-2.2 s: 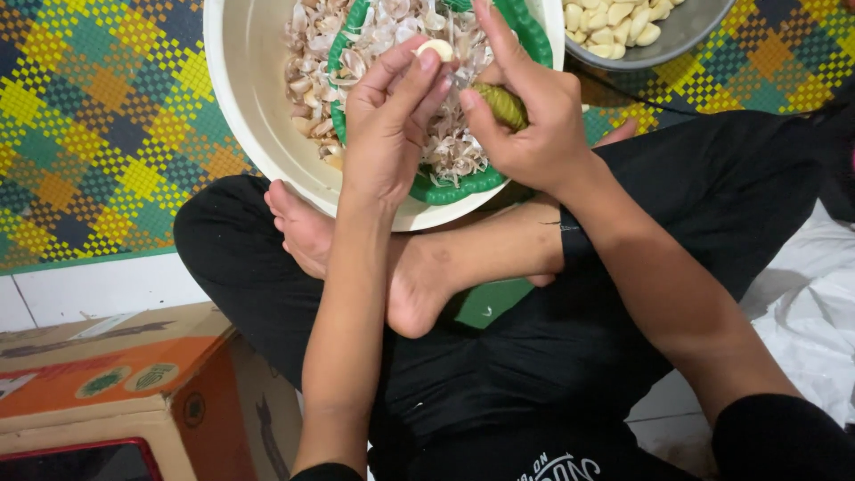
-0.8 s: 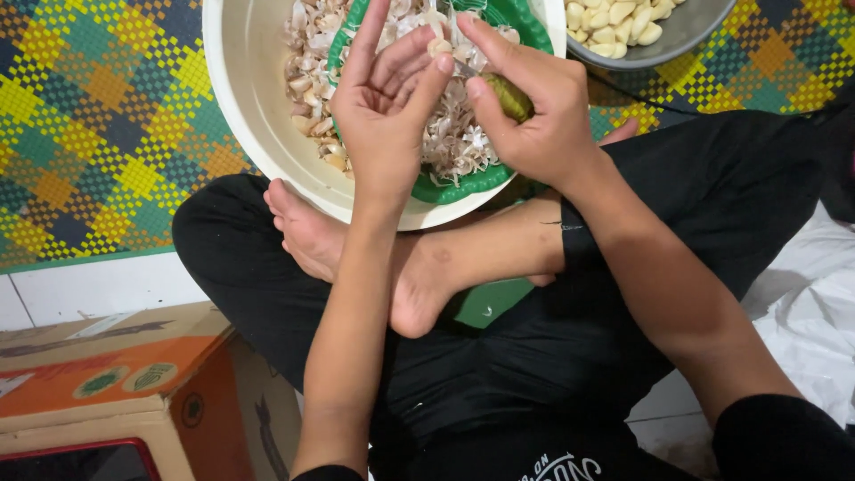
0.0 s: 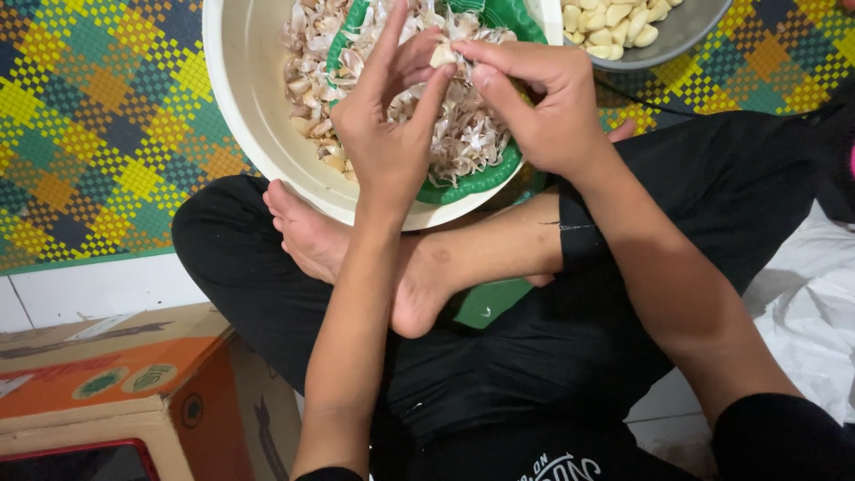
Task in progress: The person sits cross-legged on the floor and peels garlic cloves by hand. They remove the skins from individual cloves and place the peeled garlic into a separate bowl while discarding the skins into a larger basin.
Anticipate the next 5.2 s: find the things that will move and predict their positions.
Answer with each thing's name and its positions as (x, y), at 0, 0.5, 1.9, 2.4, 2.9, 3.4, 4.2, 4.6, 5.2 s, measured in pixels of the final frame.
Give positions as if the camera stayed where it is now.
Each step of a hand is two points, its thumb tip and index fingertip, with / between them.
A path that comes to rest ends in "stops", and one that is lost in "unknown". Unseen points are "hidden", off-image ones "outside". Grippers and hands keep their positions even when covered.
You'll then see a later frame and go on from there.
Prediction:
garlic clove: (442, 55) (455, 50) (451, 52) (451, 57) (458, 65) (459, 63) (455, 54) (468, 69) (478, 55)
small knife with yellow-green wrapped handle: (518, 88) (522, 105) (525, 100) (515, 100) (535, 93) (522, 94) (535, 73) (542, 61) (546, 63)
left hand: (452, 68)/(396, 6) (468, 74)/(447, 38) (457, 72)/(445, 27) (446, 70)/(452, 29) (451, 78)/(462, 41) (457, 78)/(466, 36) (464, 78)/(458, 37) (479, 83)/(471, 60) (449, 62)/(465, 47)
right hand: (478, 71)/(457, 42) (496, 65)/(467, 36) (481, 68)/(469, 38) (470, 84)/(464, 32) (487, 64)/(470, 38) (478, 78)/(467, 44) (491, 64)/(473, 34) (507, 58)/(522, 1) (495, 58)/outside

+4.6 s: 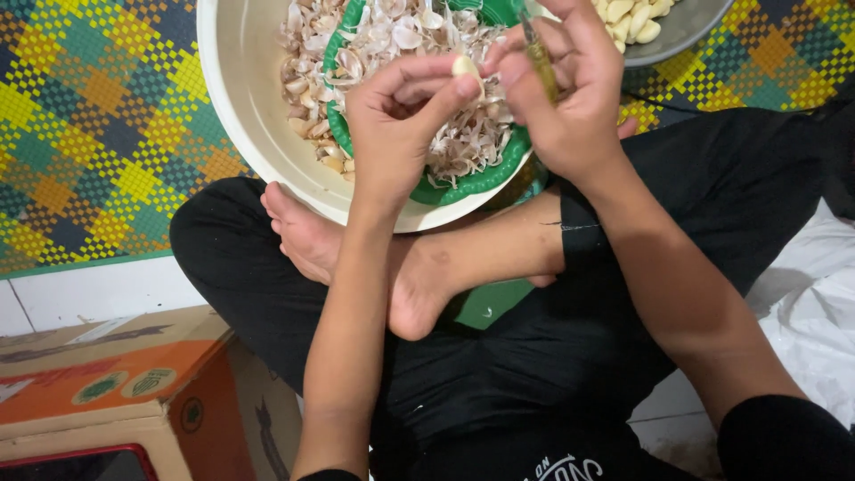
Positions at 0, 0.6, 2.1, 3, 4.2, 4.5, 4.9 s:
garlic clove: (465, 69) (475, 55) hidden hidden hidden hidden hidden
small knife with yellow-green wrapped handle: (540, 61) (545, 62) hidden hidden outside outside (642, 17)
green plastic basket of garlic skins: (437, 88) (437, 88) (437, 88) (438, 82) outside outside (472, 71)
left hand: (476, 84)/(468, 61) (445, 63)/(462, 47) (294, 78)/(328, 58) (396, 189)/(337, 63) (478, 179)/(507, 138) (439, 113)/(487, 106) (402, 85)/(433, 43)
right hand: (504, 59)/(519, 0) (492, 58)/outside (493, 58)/(436, 33) (468, 56)/(486, 23) outside outside (586, 24)/outside

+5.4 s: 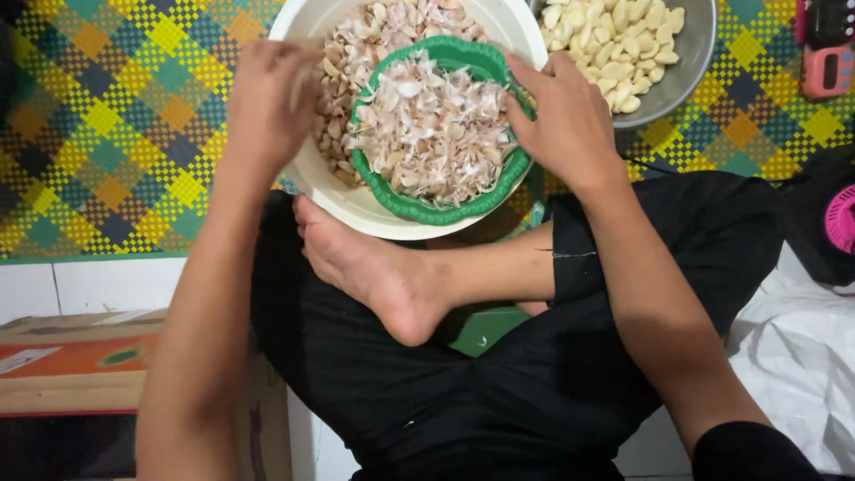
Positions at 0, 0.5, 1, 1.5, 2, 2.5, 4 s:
garlic clove: hidden hidden hidden hidden hidden (374, 119) (459, 121)
small knife with yellow-green wrapped handle: (575, 99) (540, 116) (537, 111) (534, 106) (539, 98) hidden (489, 151)
green plastic basket of garlic skins: (442, 131) (437, 136) (444, 100) (449, 109) (451, 110) (455, 102) (455, 102)
large white plastic basin: (407, 99) (407, 99) (404, 78) (408, 97) stops
left hand: (314, 78)/(319, 53) (323, 124)/(312, 57) (287, 119)/(281, 121) (331, 138)/(331, 141) (355, 161)/(356, 167) (378, 123)/(374, 108) (450, 126)/(463, 103)
right hand: (509, 96)/(510, 50) (502, 115)/(497, 104) (500, 101)/(493, 69) (517, 86)/(518, 62) (526, 80)/(526, 58) (522, 108)/(504, 52) (482, 109)/(470, 137)

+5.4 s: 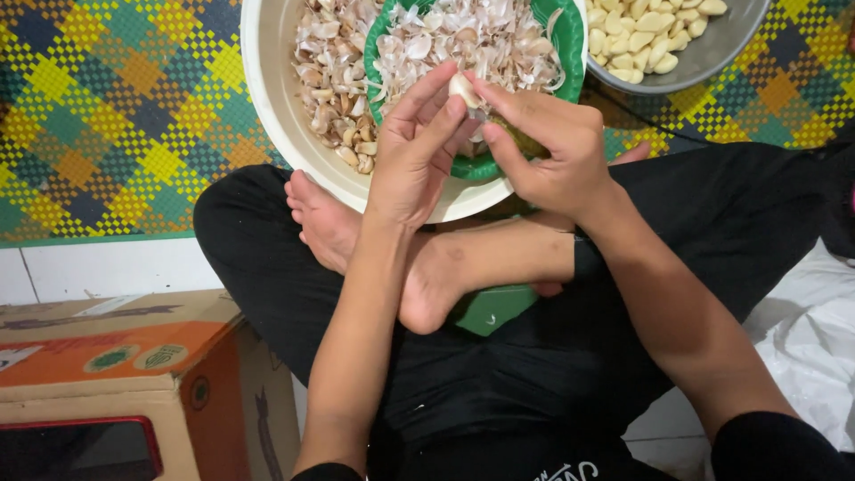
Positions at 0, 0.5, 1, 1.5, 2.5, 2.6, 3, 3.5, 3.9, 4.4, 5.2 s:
garlic clove: (462, 90) (460, 87) (462, 87) (469, 89) (472, 91) (469, 90) (471, 88) (466, 93) (469, 91) (492, 95) (488, 101)
small knife with yellow-green wrapped handle: (514, 135) (520, 140) (522, 138) (534, 136) (524, 142) (521, 142) (530, 135) (526, 144) (540, 135) (563, 108) (554, 127)
left hand: (459, 108)/(453, 68) (458, 106)/(453, 66) (460, 107)/(454, 65) (464, 106)/(458, 64) (462, 99)/(465, 66) (457, 96)/(458, 66) (469, 103)/(461, 77) (463, 100)/(456, 81) (463, 97)/(463, 70) (494, 116)/(498, 83) (494, 125)/(490, 85)
right hand: (485, 126)/(477, 83) (484, 121)/(475, 85) (489, 117)/(479, 83) (491, 102)/(482, 71) (506, 93)/(495, 101) (498, 95)/(486, 120) (495, 114)/(491, 55) (489, 110)/(480, 89) (502, 103)/(485, 81) (524, 71)/(507, 50) (516, 95)/(495, 76)

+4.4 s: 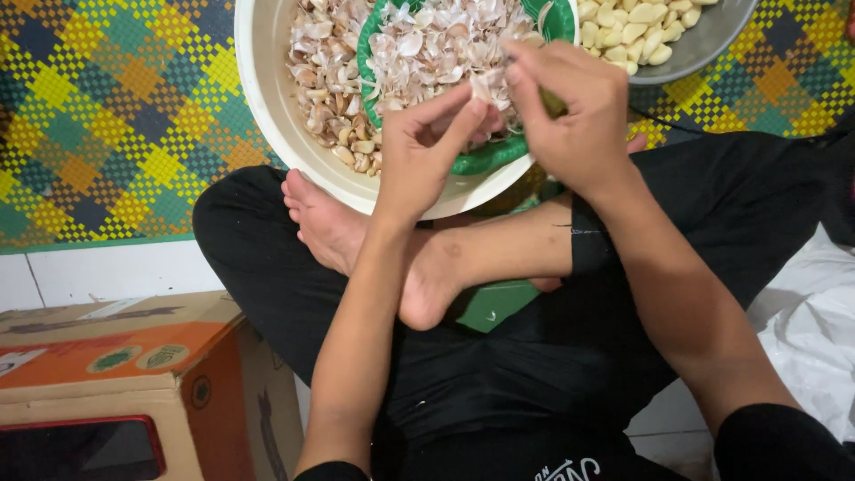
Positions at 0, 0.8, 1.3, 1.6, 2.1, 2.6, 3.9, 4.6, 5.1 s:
garlic clove: (481, 91) (477, 97) (465, 85) (433, 78) (410, 68) (426, 66) (446, 76) (450, 76) (431, 66)
small knife with yellow-green wrapped handle: (550, 102) (543, 120) (527, 138) (530, 137) (540, 96) (529, 93) (511, 119) (530, 111) (522, 88)
left hand: (484, 111)/(487, 79) (483, 120)/(479, 81) (462, 101)/(472, 63) (429, 90)/(444, 56) (399, 81)/(418, 55) (419, 86)/(419, 56) (439, 96)/(437, 67) (445, 99)/(451, 66) (425, 85)/(430, 59)
right hand: (511, 66)/(494, 46) (504, 90)/(483, 72) (505, 88)/(489, 92) (527, 74)/(502, 82) (501, 65)/(546, 120) (486, 78)/(519, 93) (477, 109)/(484, 52) (495, 70)/(480, 43) (484, 60)/(489, 79)

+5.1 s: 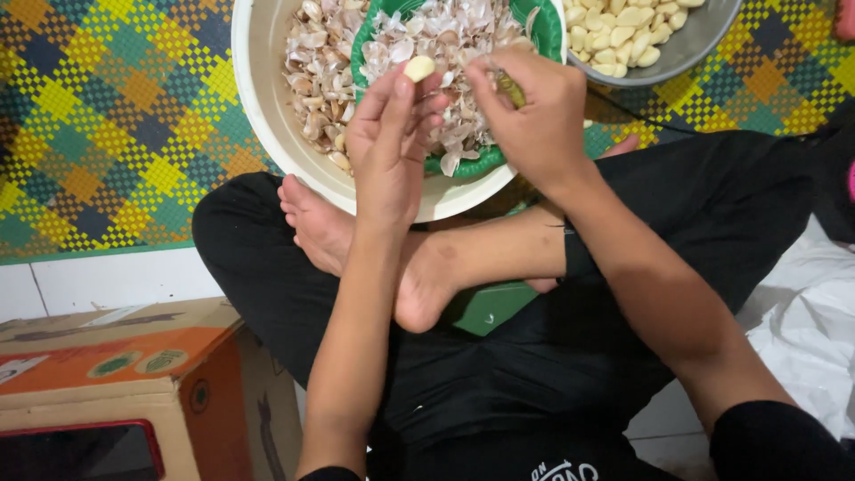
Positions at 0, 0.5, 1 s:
right hand: (471, 62)/(477, 80) (495, 79)/(501, 45) (511, 62)/(506, 41)

